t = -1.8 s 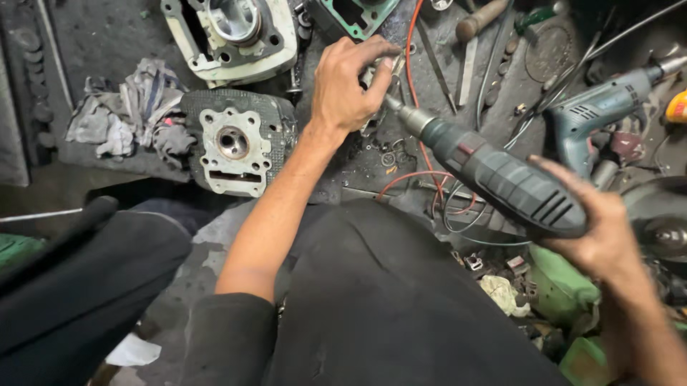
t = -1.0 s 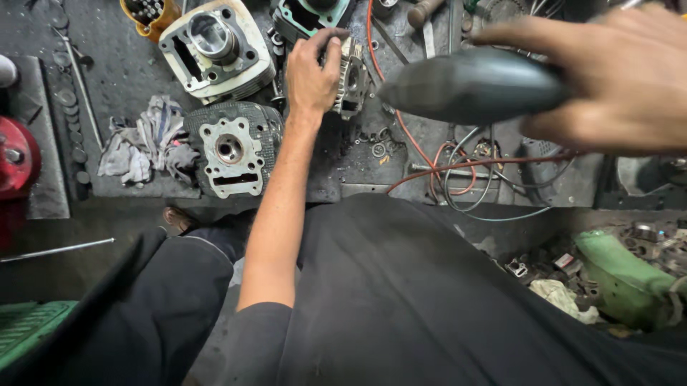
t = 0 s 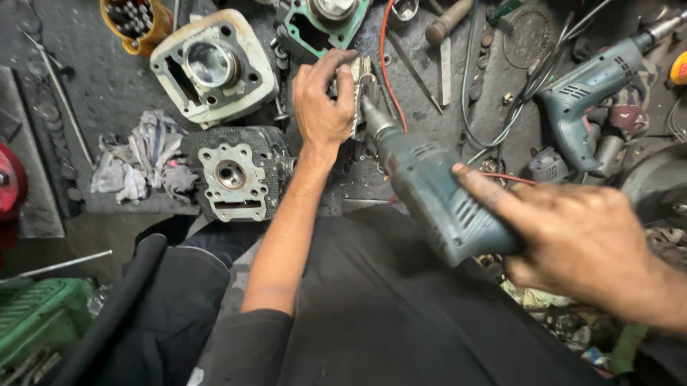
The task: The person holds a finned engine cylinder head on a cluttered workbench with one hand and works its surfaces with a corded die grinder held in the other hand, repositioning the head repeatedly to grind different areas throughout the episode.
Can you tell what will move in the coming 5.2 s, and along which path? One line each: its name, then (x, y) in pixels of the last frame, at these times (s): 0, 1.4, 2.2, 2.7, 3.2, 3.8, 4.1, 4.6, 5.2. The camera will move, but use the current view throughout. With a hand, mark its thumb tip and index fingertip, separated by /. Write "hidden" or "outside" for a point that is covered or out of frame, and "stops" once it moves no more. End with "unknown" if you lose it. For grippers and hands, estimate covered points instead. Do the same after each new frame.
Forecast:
silver finned cylinder head: (354, 96) (370, 112) (382, 120) (375, 114) (373, 120) (377, 124) (383, 124) (374, 121) (378, 127)
gray-blue grinder drill with red cord: (440, 193) (477, 215) (475, 72) (374, 231) (474, 228) (459, 217) (477, 197) (387, 198) (498, 211)
left hand: (345, 70)/(351, 56) (337, 79)/(353, 68) (328, 87)/(371, 73) (313, 96)/(362, 76) (312, 94)/(355, 78) (311, 103)/(359, 84) (330, 116)/(363, 92) (328, 113)/(367, 92) (324, 110)/(356, 90)
right hand: (516, 259)/(476, 175) (485, 271)/(495, 233) (582, 109)/(545, 68) (438, 265)/(439, 214) (495, 280)/(507, 221) (480, 273)/(495, 211) (536, 257)/(509, 173) (464, 215)/(410, 164) (511, 269)/(518, 220)

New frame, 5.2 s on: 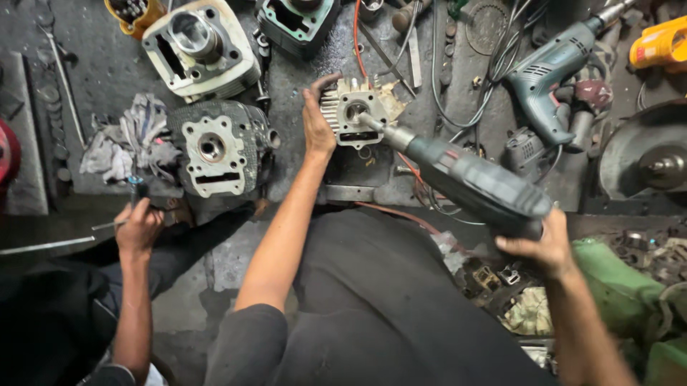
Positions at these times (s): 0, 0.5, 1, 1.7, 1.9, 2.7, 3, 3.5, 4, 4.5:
silver finned cylinder head: (357, 110) (359, 111) (363, 105) (365, 110) (365, 107) (360, 93) (368, 100) (364, 99) (344, 65) (354, 72)
gray-blue grinder drill with red cord: (478, 184) (456, 189) (433, 197) (463, 195) (463, 176) (337, 134) (383, 188) (487, 200) (445, 194) (442, 159)
left hand: (304, 92)/(336, 79) (306, 96)/(335, 80) (318, 104)/(333, 79) (341, 76)/(352, 78) (324, 72)/(350, 76) (312, 74)/(343, 74) (327, 74)/(341, 74) (346, 70)/(338, 62) (352, 84)/(341, 73) (371, 69)/(371, 52)
right hand: (496, 242)/(499, 193) (475, 247)/(480, 204) (479, 257)/(465, 181) (478, 262)/(485, 215) (490, 236)/(494, 162) (414, 143)/(411, 105) (446, 254)/(402, 160) (480, 265)/(487, 231) (455, 254)/(460, 218) (467, 221)/(469, 168)

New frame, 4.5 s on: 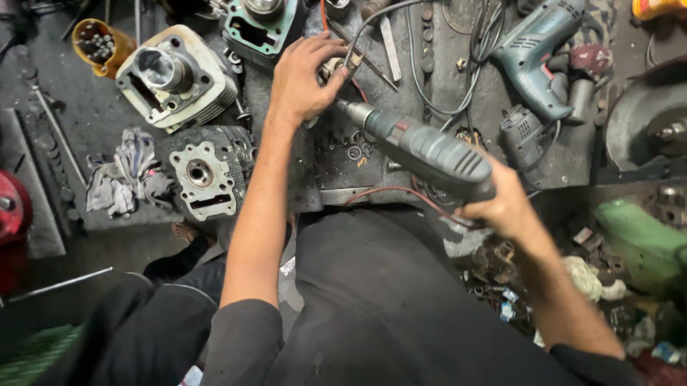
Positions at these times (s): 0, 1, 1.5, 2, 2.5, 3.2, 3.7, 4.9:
gray-blue grinder drill with red cord: (432, 152) (391, 196) (424, 175) (397, 181) (384, 194) (404, 160) (413, 175) (401, 170)
left hand: (345, 71)/(342, 54) (345, 68)/(340, 56) (336, 64)/(326, 34) (339, 63)/(326, 20) (346, 60)/(340, 36) (327, 73)/(325, 61) (323, 66)/(327, 54) (346, 60)/(315, 36)
right hand: (463, 213)/(461, 158) (431, 240)/(420, 181) (449, 232)/(451, 175) (423, 224)/(420, 166) (426, 243)/(404, 180) (432, 217)/(420, 190) (422, 229)/(414, 207) (402, 219)/(418, 174)

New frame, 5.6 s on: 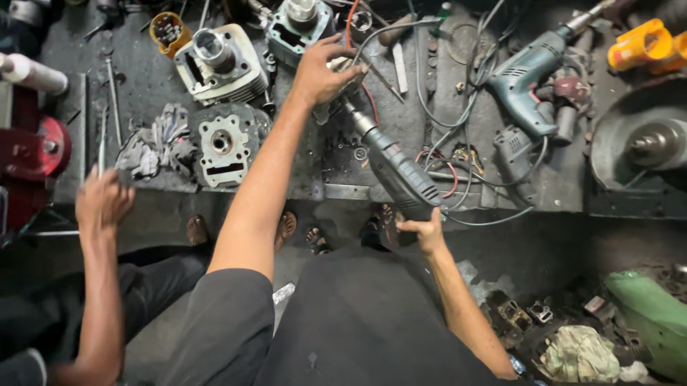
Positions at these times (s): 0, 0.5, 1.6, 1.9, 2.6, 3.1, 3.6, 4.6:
gray-blue grinder drill with red cord: (401, 174) (426, 176) (401, 178) (402, 178) (399, 175) (397, 169) (376, 158) (419, 205)
left hand: (362, 70)/(355, 52) (357, 72)/(355, 57) (352, 75)/(351, 64) (351, 74)/(352, 59) (353, 72)/(353, 58) (354, 72)/(350, 64) (357, 73)/(355, 59) (340, 85)/(301, 48)
right hand: (401, 226)/(401, 208) (411, 226)/(416, 214) (405, 227)/(397, 214) (408, 225)/(396, 211) (404, 221)/(397, 211) (408, 226)/(408, 201) (414, 203)/(407, 145) (414, 258)/(429, 220)

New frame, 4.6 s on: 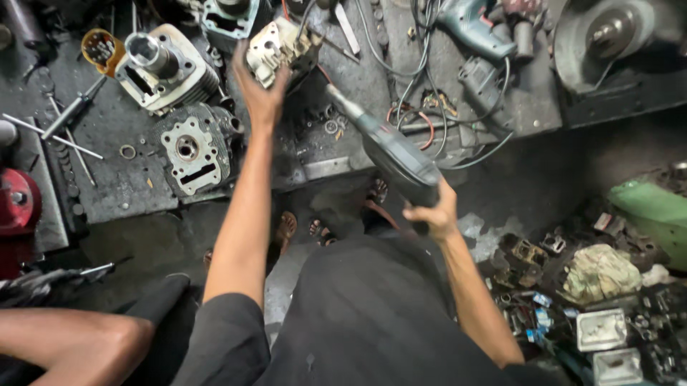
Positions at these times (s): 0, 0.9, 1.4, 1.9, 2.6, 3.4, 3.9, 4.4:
silver finned cylinder head: (281, 54) (273, 71) (302, 97) (307, 104) (306, 109) (307, 105) (309, 108) (308, 112)
gray-blue grinder drill with red cord: (399, 161) (435, 178) (431, 184) (400, 160) (389, 144) (411, 173) (387, 169) (345, 186)
left hand: (289, 61)/(239, 31) (285, 82)/(277, 52) (326, 61)/(302, 52) (316, 58)/(308, 58) (318, 58)/(315, 63) (319, 64)/(316, 65) (321, 95)/(328, 79) (325, 95)/(325, 81)
right hand: (407, 214)/(413, 173) (443, 235)/(445, 202) (442, 242)/(442, 207) (423, 214)/(416, 177) (432, 192)/(408, 124) (431, 229)/(428, 175) (412, 224)/(406, 161) (385, 234)/(361, 155)

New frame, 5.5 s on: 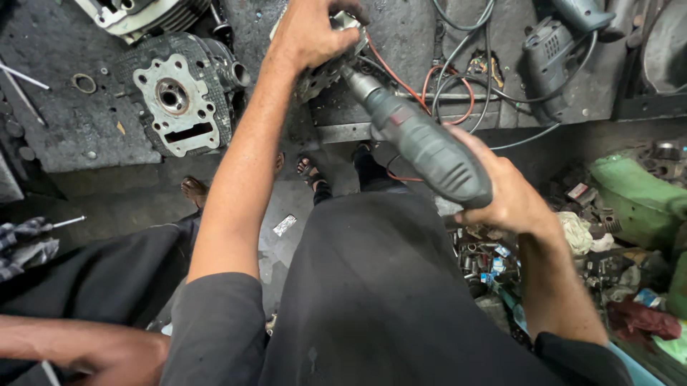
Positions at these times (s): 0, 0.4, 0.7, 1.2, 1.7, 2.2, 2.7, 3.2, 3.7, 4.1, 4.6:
gray-blue grinder drill with red cord: (432, 148) (442, 136) (428, 151) (395, 181) (394, 175) (387, 178) (382, 182) (362, 183) (388, 182) (392, 175) (394, 177)
left hand: (356, 35)/(362, 14) (358, 63)/(365, 47) (359, 65)/(365, 49) (360, 61)/(363, 36) (358, 59)/(362, 33) (360, 56)/(359, 33) (357, 56)/(362, 33) (356, 56)/(361, 33) (356, 55)/(357, 29) (359, 55)/(354, 35) (358, 58)/(353, 37)
right hand: (462, 219)/(451, 130) (475, 200)/(458, 165) (455, 213)/(444, 180) (420, 218)/(419, 157) (398, 230)/(411, 172) (392, 236)/(401, 173) (386, 228)/(401, 169) (383, 229)/(386, 169) (400, 234)/(409, 178) (399, 231)/(415, 173) (412, 237)/(403, 171)

